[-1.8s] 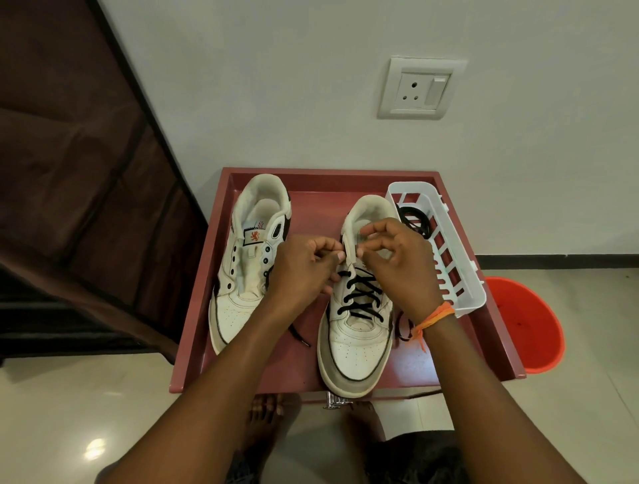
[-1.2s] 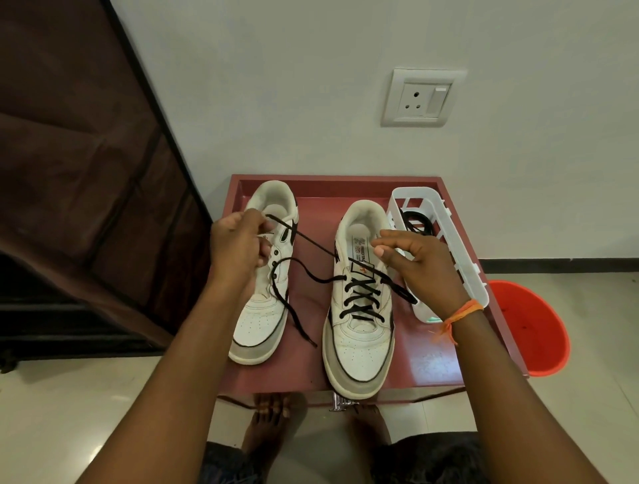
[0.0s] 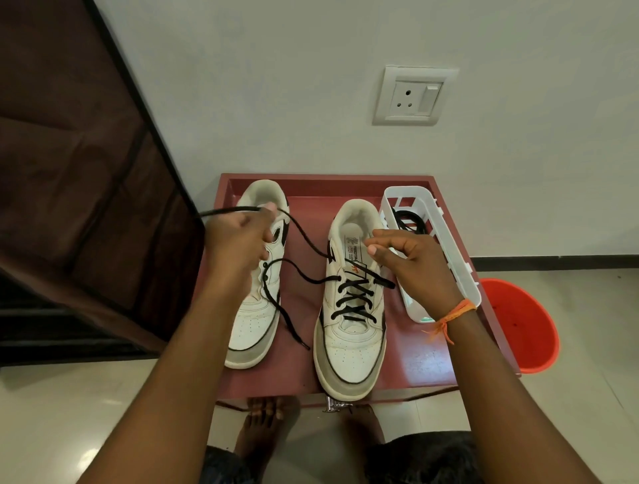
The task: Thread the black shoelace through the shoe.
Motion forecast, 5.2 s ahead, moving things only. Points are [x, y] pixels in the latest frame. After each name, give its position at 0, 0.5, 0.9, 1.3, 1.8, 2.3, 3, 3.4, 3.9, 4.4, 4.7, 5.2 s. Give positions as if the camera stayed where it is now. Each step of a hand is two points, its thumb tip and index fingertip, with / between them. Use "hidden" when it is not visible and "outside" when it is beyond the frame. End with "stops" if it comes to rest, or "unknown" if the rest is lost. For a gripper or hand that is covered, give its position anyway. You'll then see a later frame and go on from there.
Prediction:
black shoelace: [347, 279] [350, 284] [349, 283] [349, 285] [352, 286] [323, 276] [345, 289] [356, 309] [355, 288] [368, 290] stops
left hand: [272, 204]/[273, 227] [329, 246]/[324, 258] [283, 208]/[286, 223] [334, 269]/[329, 268] [355, 301]/[347, 312] [318, 216]/[333, 213] [312, 245]/[322, 238] [376, 267]/[384, 242] [349, 242]/[355, 252] [362, 256]/[367, 263] stops
right hand: [372, 249]/[367, 241] [371, 248]/[366, 241] [372, 249]/[366, 241] [373, 248]/[367, 243] [359, 279]/[359, 239] [316, 284]/[328, 304] [354, 290]/[353, 281] [372, 269]/[367, 254] [380, 246]/[400, 265] [382, 259]/[379, 271] [381, 258]/[373, 265] [387, 260]/[372, 265]

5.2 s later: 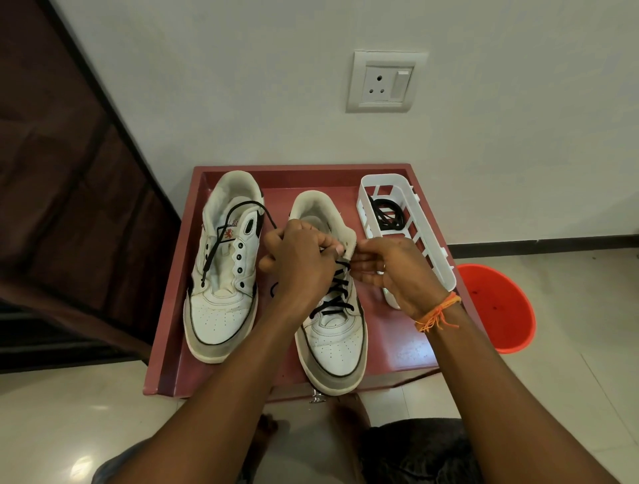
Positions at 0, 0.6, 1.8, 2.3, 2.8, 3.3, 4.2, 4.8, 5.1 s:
black shoelace: [339, 279] [333, 280] [333, 268] [329, 261] [331, 260] [330, 262] [329, 269] [330, 280] [331, 281]
left hand: [336, 243]/[337, 250] [334, 247]/[337, 249] [344, 270]/[292, 216] [362, 320]/[367, 296] [358, 322]/[363, 301] [359, 323]/[363, 299] [358, 327]/[360, 307] [283, 234]/[287, 264] [294, 241]/[304, 256]
right hand: [361, 247]/[347, 252] [349, 261]/[349, 258] [364, 252]/[358, 258] [385, 238]/[379, 233] [427, 226]/[416, 229] [381, 234]/[376, 241] [358, 253]/[359, 262] [370, 236]/[373, 234] [342, 244]/[365, 267]

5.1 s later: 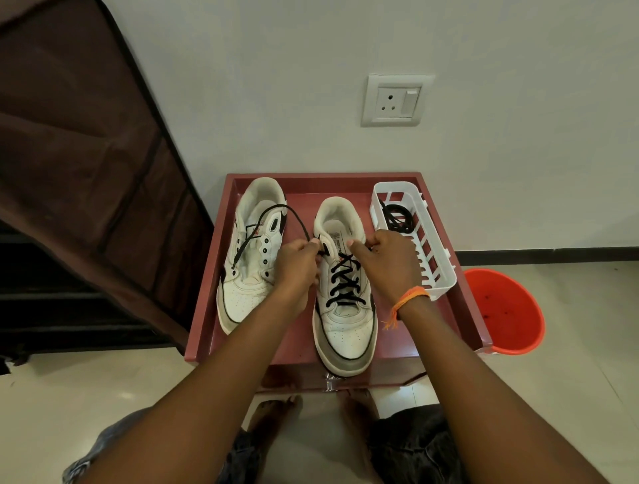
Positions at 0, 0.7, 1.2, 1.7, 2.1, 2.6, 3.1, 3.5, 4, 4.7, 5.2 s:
black shoelace: [343, 273] [348, 292] [342, 273] [340, 268] [343, 270] [343, 273] stops
left hand: [312, 238]/[320, 251] [362, 253]/[366, 274] [312, 273]/[311, 284] [311, 242]/[324, 246] [323, 240]/[322, 219] [344, 239]/[347, 240] [351, 233]/[352, 242] [353, 234]/[358, 240] [348, 236]/[352, 249] [356, 244]/[361, 243] [355, 244]/[354, 249]
right hand: [354, 241]/[373, 261] [331, 218]/[331, 259] [393, 224]/[383, 233] [349, 248]/[352, 262] [366, 240]/[354, 234] [355, 237]/[364, 233] [360, 236]/[380, 261] [364, 238]/[372, 254] [367, 252]/[366, 248] [364, 253]/[362, 247] [366, 258]/[366, 247]

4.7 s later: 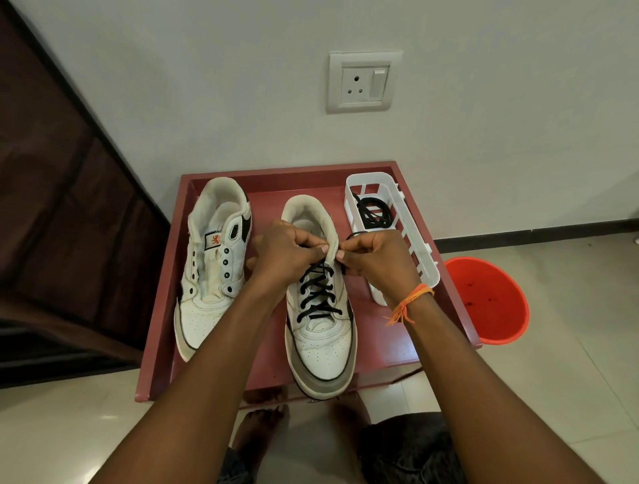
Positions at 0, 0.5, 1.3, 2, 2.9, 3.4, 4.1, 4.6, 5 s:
black shoelace: [318, 284] [318, 285] [317, 287] [320, 286] [331, 277] [322, 278] stops
left hand: [328, 247]/[333, 246] [327, 247]/[326, 253] [335, 245]/[331, 249] [338, 268]/[336, 238] [294, 233]/[294, 236] [305, 248]/[307, 244] [305, 238]/[300, 231] [313, 232]/[305, 224] [305, 225]/[305, 221]
right hand: [338, 256]/[335, 250] [341, 261]/[339, 249] [339, 254]/[338, 254] [442, 218]/[424, 218] [366, 227]/[354, 233] [403, 218]/[390, 221] [404, 224]/[387, 220] [377, 240]/[378, 234] [421, 198]/[408, 181]

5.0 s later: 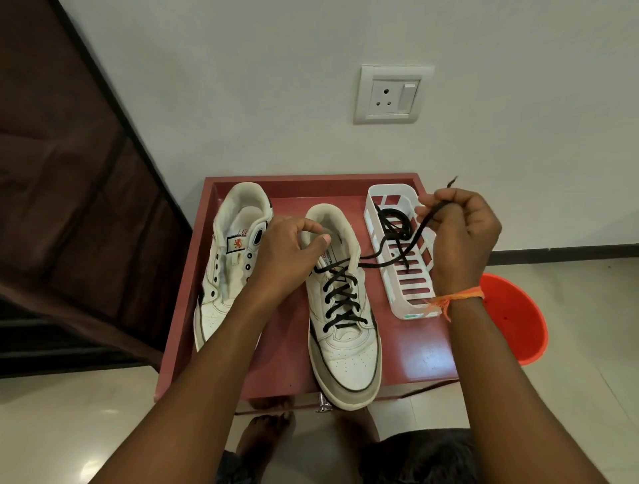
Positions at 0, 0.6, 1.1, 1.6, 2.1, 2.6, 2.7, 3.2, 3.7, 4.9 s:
black shoelace: [344, 284] [341, 287] [340, 286] [339, 289] [341, 291] [339, 293] [340, 292] [340, 292] [336, 292] [331, 284]
left hand: [330, 235]/[330, 231] [346, 232]/[356, 217] [341, 235]/[345, 238] [332, 242]/[325, 231] [296, 251]/[297, 250] [311, 269]/[310, 259] [312, 269]/[311, 259] [313, 268]/[312, 258] [315, 266]/[313, 257] [296, 240]/[291, 272]
right hand: [450, 214]/[438, 196] [382, 237]/[359, 227] [382, 236]/[362, 228] [339, 240]/[333, 229] [340, 247]/[336, 249] [328, 258]/[324, 260] [325, 259]/[323, 260] [323, 263]/[321, 261] [327, 260]/[324, 265] [365, 234]/[336, 250]

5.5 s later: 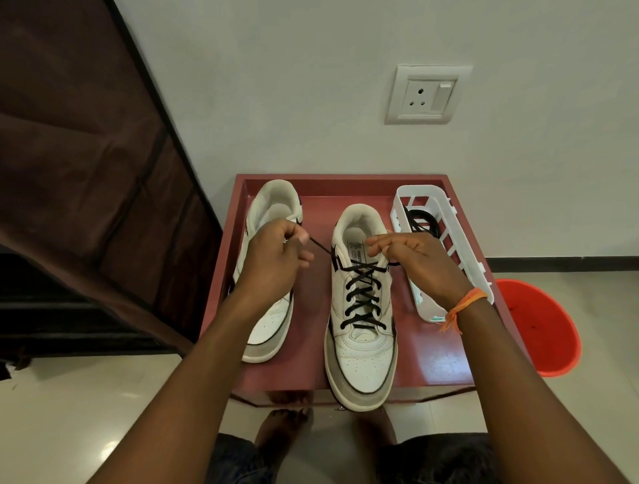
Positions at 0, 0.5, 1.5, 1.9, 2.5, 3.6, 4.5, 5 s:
white sneaker with grey toe: [361, 305] [361, 307] [357, 305] [357, 305] [357, 305] [356, 281] [357, 245] [359, 247]
black shoelace: [362, 283] [365, 296] [373, 306] [402, 346] [366, 277] [378, 246] stops
white sneaker without lace: [264, 269] [264, 269] [264, 269] [264, 269] [264, 269] [264, 269] [257, 273] [291, 294]
left hand: [297, 235]/[307, 243] [337, 257]/[354, 239] [324, 254]/[313, 271] [363, 221]/[361, 211] [353, 228]/[346, 230] [348, 292]/[350, 283] [297, 301]/[254, 250] [338, 322]/[290, 272]
right hand: [389, 248]/[371, 256] [376, 256]/[365, 257] [405, 258]/[405, 262] [396, 213]/[386, 202] [366, 231]/[359, 224] [365, 292]/[370, 256] [332, 326]/[343, 277] [432, 242]/[422, 242]

